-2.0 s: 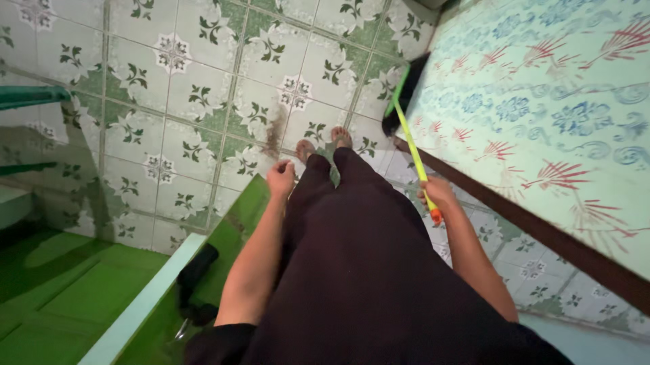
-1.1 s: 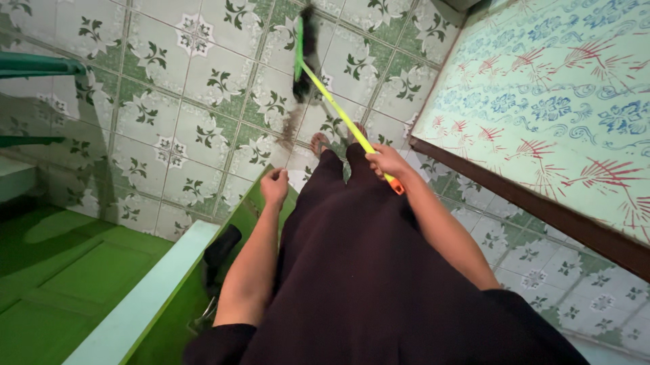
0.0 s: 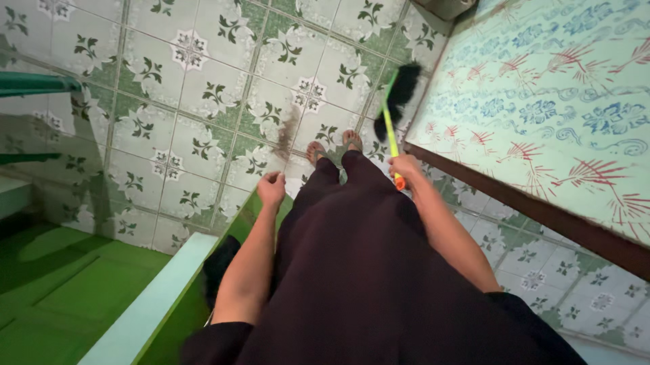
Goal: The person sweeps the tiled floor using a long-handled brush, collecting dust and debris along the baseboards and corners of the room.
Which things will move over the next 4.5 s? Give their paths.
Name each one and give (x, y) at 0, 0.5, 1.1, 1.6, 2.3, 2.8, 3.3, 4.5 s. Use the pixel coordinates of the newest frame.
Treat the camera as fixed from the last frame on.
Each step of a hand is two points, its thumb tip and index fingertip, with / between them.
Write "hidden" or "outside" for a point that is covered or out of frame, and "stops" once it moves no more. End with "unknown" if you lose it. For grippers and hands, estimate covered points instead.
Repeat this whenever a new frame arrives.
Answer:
broom with yellow-green handle and black bristles: (390, 127) (327, 140) (420, 115) (441, 67) (373, 22) (399, 21) (443, 56) (414, 47)
left hand: (282, 174)/(280, 172) (279, 196)/(277, 194) (306, 156)/(304, 156) (298, 116)/(296, 117) (304, 107)/(303, 108) (312, 90)/(308, 89) (308, 96)/(305, 96) (312, 109)/(311, 110)
right hand: (389, 160)/(387, 161) (359, 185)/(357, 181) (420, 180)/(422, 170) (441, 104)/(440, 107) (387, 66)/(384, 70) (435, 101)/(430, 90) (453, 103)/(451, 104) (443, 119)/(440, 108)

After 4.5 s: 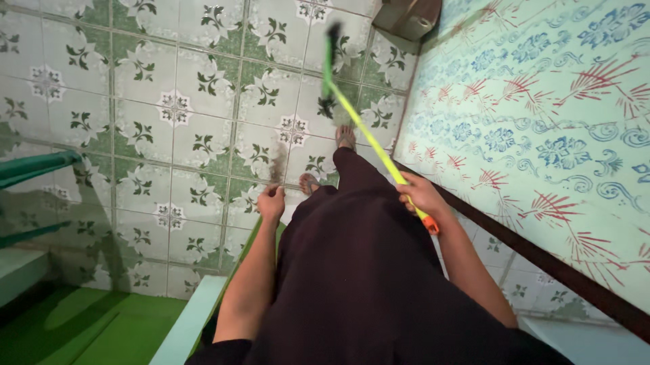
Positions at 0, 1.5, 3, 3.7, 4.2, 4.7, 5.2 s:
broom with yellow-green handle and black bristles: (361, 125) (303, 105) (310, 112) (350, 108) (320, 100) (353, 115) (356, 106)
left hand: (281, 185)/(281, 184) (270, 173)/(268, 173) (268, 168)/(266, 167) (269, 171)/(267, 171) (268, 169)/(265, 168) (277, 162)/(273, 160) (267, 168)/(265, 168)
right hand: (399, 187)/(396, 173) (358, 156)/(352, 145) (358, 171)/(355, 156) (367, 144)/(368, 145) (359, 141)/(355, 134) (381, 177)/(380, 162) (368, 139)/(369, 139)

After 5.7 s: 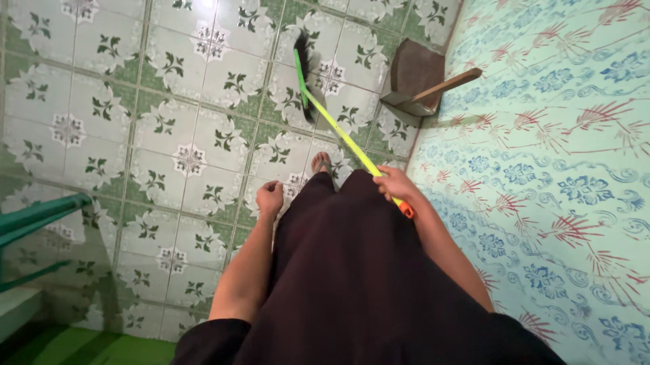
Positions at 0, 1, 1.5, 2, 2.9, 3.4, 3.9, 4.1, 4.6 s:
broom with yellow-green handle and black bristles: (334, 125) (373, 104) (342, 99) (342, 104) (349, 117) (334, 109) (374, 119) (368, 116) (324, 113)
left hand: (280, 182)/(277, 182) (268, 176)/(266, 177) (272, 171)/(271, 170) stops
right hand: (375, 180)/(374, 169) (375, 138)/(374, 138) (356, 137)/(354, 136) (370, 171)/(372, 156) (359, 156)/(360, 154) (376, 175)/(375, 161) (386, 166)/(384, 161) (375, 158)/(376, 156) (352, 154)/(348, 148)

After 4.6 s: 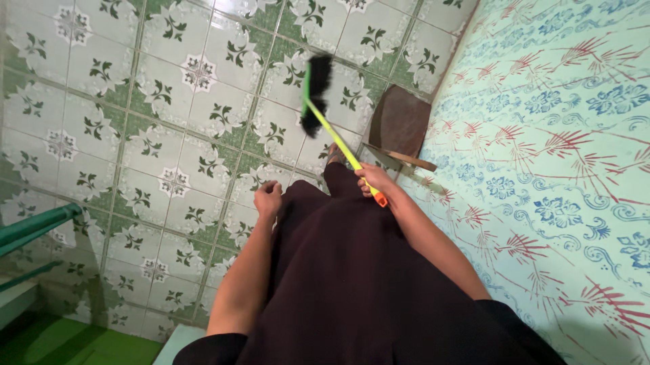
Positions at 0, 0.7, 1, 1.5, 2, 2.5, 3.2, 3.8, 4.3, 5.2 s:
broom with yellow-green handle and black bristles: (330, 130) (407, 139) (439, 147) (426, 148) (378, 135) (353, 150) (426, 151) (358, 119) (370, 143) (409, 142)
left hand: (278, 184)/(275, 182) (290, 180)/(288, 177) (288, 183)/(286, 181) (287, 174)/(287, 172) stops
right hand: (357, 173)/(353, 165) (413, 203)/(417, 188) (436, 200)/(436, 196) (417, 183)/(416, 183) (377, 180)/(376, 177) (385, 224)/(384, 208) (423, 196)/(420, 199) (364, 164)/(363, 163) (396, 215)/(397, 198) (403, 191)/(401, 184)

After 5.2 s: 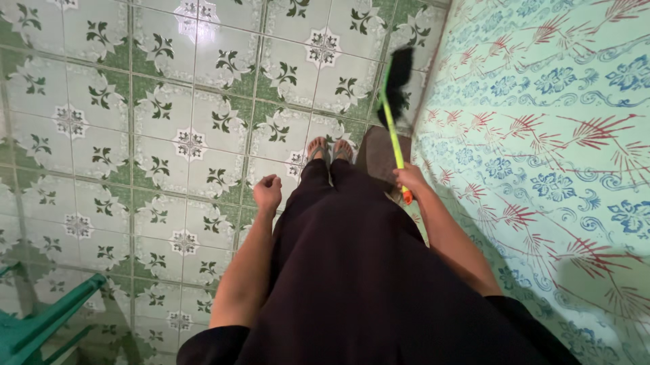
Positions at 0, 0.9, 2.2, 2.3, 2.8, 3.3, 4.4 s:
broom with yellow-green handle and black bristles: (391, 125) (370, 139) (323, 118) (324, 119) (409, 134) (394, 133) (383, 148)
right hand: (394, 173)/(392, 167) (403, 205)/(405, 189) (363, 162)/(359, 154) (369, 171)/(367, 156) (407, 184)/(407, 178) (397, 167)/(397, 169) (403, 215)/(405, 198)

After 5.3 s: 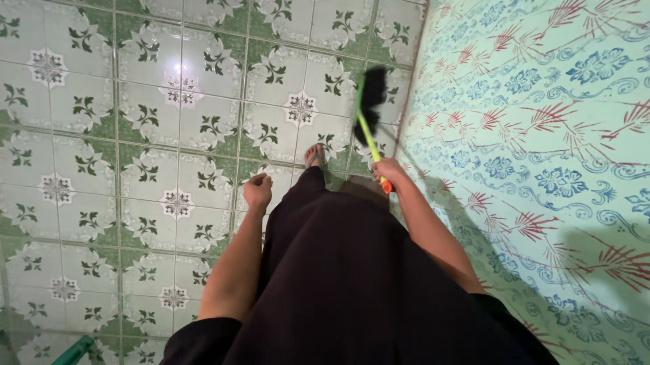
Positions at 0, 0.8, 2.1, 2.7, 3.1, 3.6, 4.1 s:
broom with yellow-green handle and black bristles: (367, 132) (345, 143) (342, 133) (328, 131) (394, 127) (391, 112) (342, 101)
right hand: (372, 164)/(373, 167) (381, 206)/(382, 190) (353, 178)/(353, 175) (373, 196)/(371, 179) (406, 181)/(410, 170) (393, 141)/(393, 145) (351, 136)/(351, 138)

